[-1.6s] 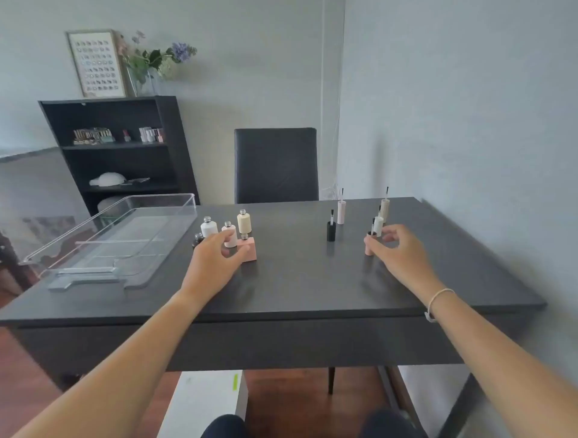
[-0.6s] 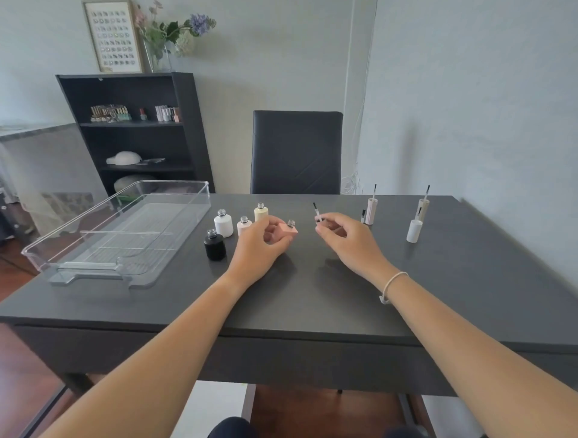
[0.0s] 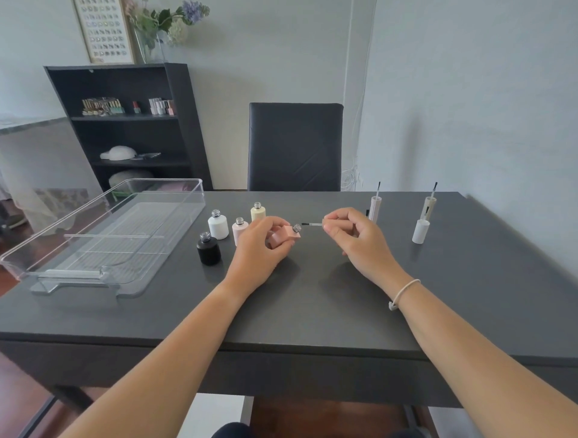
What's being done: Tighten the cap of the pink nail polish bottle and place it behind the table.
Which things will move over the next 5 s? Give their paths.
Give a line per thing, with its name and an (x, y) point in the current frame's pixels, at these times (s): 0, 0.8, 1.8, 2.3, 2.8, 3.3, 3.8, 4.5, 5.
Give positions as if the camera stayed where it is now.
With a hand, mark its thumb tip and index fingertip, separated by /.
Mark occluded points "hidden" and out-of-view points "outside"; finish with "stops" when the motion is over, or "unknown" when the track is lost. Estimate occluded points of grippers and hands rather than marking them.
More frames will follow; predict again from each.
square pink nail polish bottle: (284, 235) (285, 240) (287, 242) (287, 242) (287, 242) (288, 244) (319, 223) (315, 199) (316, 199)
pink brush cap: (336, 225) (328, 229) (315, 235) (309, 237) (313, 236) (312, 239) (325, 201) (316, 182) (318, 183)
left hand: (292, 239)/(291, 227) (297, 244)/(296, 232) (300, 247)/(301, 233) (300, 248)/(299, 233) (300, 249)/(300, 235) (302, 250)/(301, 236) (304, 257)/(301, 237) (304, 258)/(301, 247) (304, 257)/(301, 247)
right hand: (324, 222)/(325, 223) (320, 231)/(314, 231) (313, 234)/(319, 236) (316, 228)/(324, 240) (324, 219)/(317, 246) (317, 235)/(321, 237) (320, 183)/(329, 195) (310, 171)/(320, 175) (312, 172)/(323, 176)

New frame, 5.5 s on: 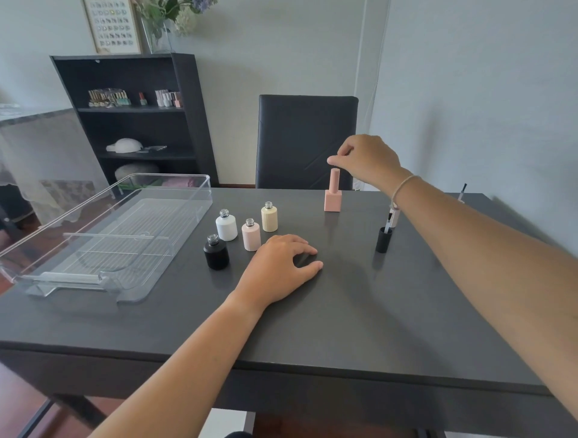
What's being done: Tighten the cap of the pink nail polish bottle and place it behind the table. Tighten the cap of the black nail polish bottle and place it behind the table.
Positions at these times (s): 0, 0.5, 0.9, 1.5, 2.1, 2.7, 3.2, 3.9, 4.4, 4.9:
black nail polish bottle: (216, 254) (216, 254) (216, 254) (219, 249) (304, 237) (308, 240) (311, 243) (315, 245) stops
black brush cap: (383, 240) (383, 240) (386, 244) (331, 250) (378, 223) (376, 228) (368, 233) (354, 241) (347, 244) (345, 245)
left hand: (321, 262)/(317, 251) (318, 262)/(318, 254) (245, 242)/(244, 234) (230, 254)/(218, 241) (315, 247)/(312, 220) (317, 252)/(314, 230) (320, 254)/(318, 231) (324, 256)/(324, 234) stops
right hand: (330, 156)/(340, 161) (381, 234)/(393, 234) (369, 236)/(375, 232) (320, 244)/(325, 239) (363, 221)/(354, 208) (364, 227)/(358, 223) (358, 232)/(351, 227) (340, 236)/(343, 241) (350, 223)/(354, 248) (347, 225)/(359, 252)

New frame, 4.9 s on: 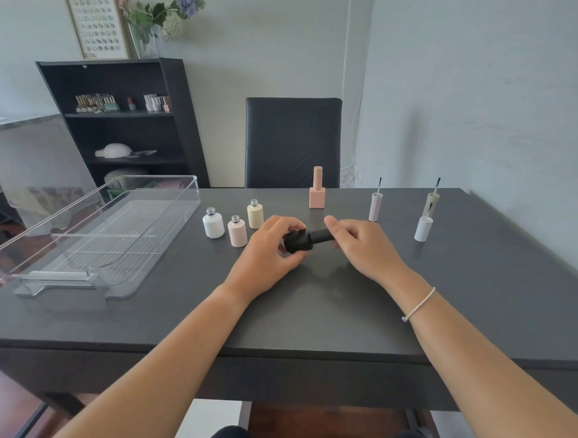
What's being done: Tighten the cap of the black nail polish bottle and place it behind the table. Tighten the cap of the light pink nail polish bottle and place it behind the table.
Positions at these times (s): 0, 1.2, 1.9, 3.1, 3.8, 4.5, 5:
black nail polish bottle: (297, 240) (341, 212) (334, 197) stops
black brush cap: (322, 236) (346, 190) (336, 182) stops
light pink nail polish bottle: (237, 232) (237, 232) (237, 232) (237, 232) (235, 230) (266, 231) (267, 233)
light pink brush cap: (375, 207) (375, 207) (375, 207) (375, 207) (343, 207) (322, 216) (320, 219)
left hand: (305, 250)/(305, 229) (312, 258)/(308, 244) (312, 258)/(309, 246) (248, 218)/(235, 213) (241, 231)/(237, 229) (274, 237)/(274, 219) (275, 238)/(275, 218)
right hand: (325, 218)/(337, 244) (340, 179)/(347, 190) (342, 175)/(339, 173) (366, 206)/(389, 197) (338, 210)/(344, 211) (320, 217)/(312, 218) (320, 219)/(311, 219)

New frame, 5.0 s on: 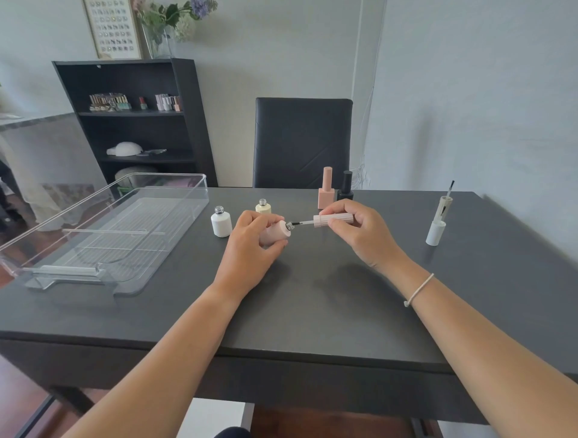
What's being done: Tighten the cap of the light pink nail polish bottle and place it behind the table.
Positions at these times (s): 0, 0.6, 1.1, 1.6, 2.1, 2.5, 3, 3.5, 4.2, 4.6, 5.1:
light pink nail polish bottle: (275, 233) (276, 233) (275, 234) (282, 238) (285, 241) (284, 241) (281, 240) (283, 240) (309, 241) (304, 205) (300, 202)
light pink brush cap: (333, 219) (331, 223) (333, 221) (322, 228) (319, 231) (318, 232) (314, 232) (308, 234) (325, 217) (307, 183) (300, 180)
left hand: (284, 239)/(284, 218) (284, 240)/(286, 221) (283, 241)/(286, 221) (290, 245)/(294, 225) (293, 247)/(298, 228) (293, 247)/(297, 227) (290, 247)/(295, 226) (292, 248)/(296, 227) (294, 236)/(287, 211) (234, 219)/(211, 198) (227, 222)/(218, 213)
right hand: (330, 220)/(320, 220) (326, 223)/(318, 223) (328, 222)/(320, 220) (317, 230)/(314, 226) (311, 235)/(316, 234) (311, 233)/(320, 237) (311, 229)/(319, 239) (313, 225)/(327, 242) (323, 206)/(328, 214) (303, 169)/(306, 176) (296, 169)/(301, 174)

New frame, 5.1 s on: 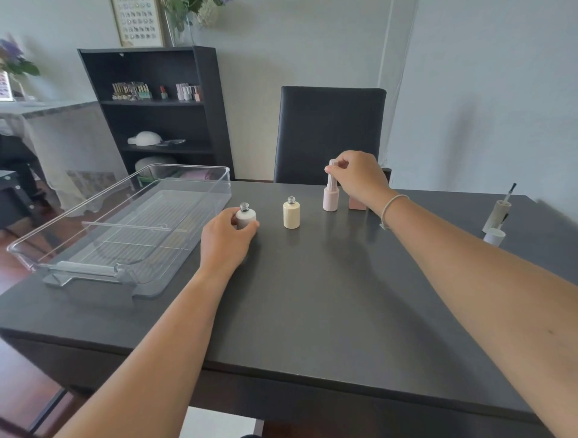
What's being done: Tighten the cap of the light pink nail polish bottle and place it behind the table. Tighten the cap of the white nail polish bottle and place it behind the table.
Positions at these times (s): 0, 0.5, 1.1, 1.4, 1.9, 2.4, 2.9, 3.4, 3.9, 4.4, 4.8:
white nail polish bottle: (246, 218) (262, 212) (362, 238) (360, 235) (357, 239) (359, 240) (364, 248) stops
white brush cap: (493, 238) (493, 238) (493, 239) (453, 234) (421, 236) (423, 231) (399, 242) (396, 245) stops
left hand: (252, 220)/(243, 209) (271, 216)/(260, 201) (361, 247)/(359, 225) (361, 242)/(355, 223) (359, 247)/(358, 225) (361, 249)/(360, 225) (367, 257)/(369, 231) stops
right hand: (329, 164)/(333, 169) (370, 175)/(368, 171) (473, 229)/(492, 227) (444, 227)/(442, 223) (397, 234)/(409, 230) (401, 230)/(403, 224) (388, 242)/(378, 234) (388, 243)/(387, 234) (402, 226)/(400, 259) (396, 231)/(401, 257) (389, 243)/(395, 243)

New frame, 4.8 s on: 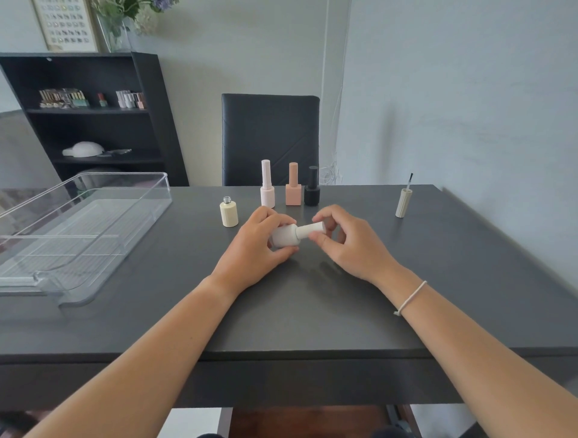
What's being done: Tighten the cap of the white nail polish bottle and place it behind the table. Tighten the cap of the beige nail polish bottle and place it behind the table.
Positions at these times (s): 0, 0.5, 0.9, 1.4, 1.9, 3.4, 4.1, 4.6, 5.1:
white nail polish bottle: (284, 236) (319, 231) (333, 192) (322, 193) stops
white brush cap: (311, 230) (333, 209) (339, 173) (327, 177) stops
beige nail polish bottle: (228, 213) (228, 213) (228, 213) (228, 210) (234, 205) (258, 220) (264, 225) (270, 229) (270, 229)
beige brush cap: (403, 202) (403, 202) (403, 202) (403, 202) (403, 202) (316, 211) (310, 216) (303, 222) (304, 221)
left hand: (295, 246)/(296, 223) (279, 219)/(265, 193) (240, 208)/(216, 189) (236, 214)/(229, 203) (242, 214)/(236, 200) (268, 230)/(267, 213) (274, 234)/(276, 217) (282, 237)/(283, 221) (283, 236)/(284, 220)
right hand: (310, 230)/(316, 230) (332, 202)/(331, 211) (339, 165)/(341, 175) (327, 170)/(329, 173) (379, 181)/(388, 177) (308, 214)/(301, 212) (302, 220)/(294, 216) (295, 218)/(302, 227) (296, 222)/(305, 221)

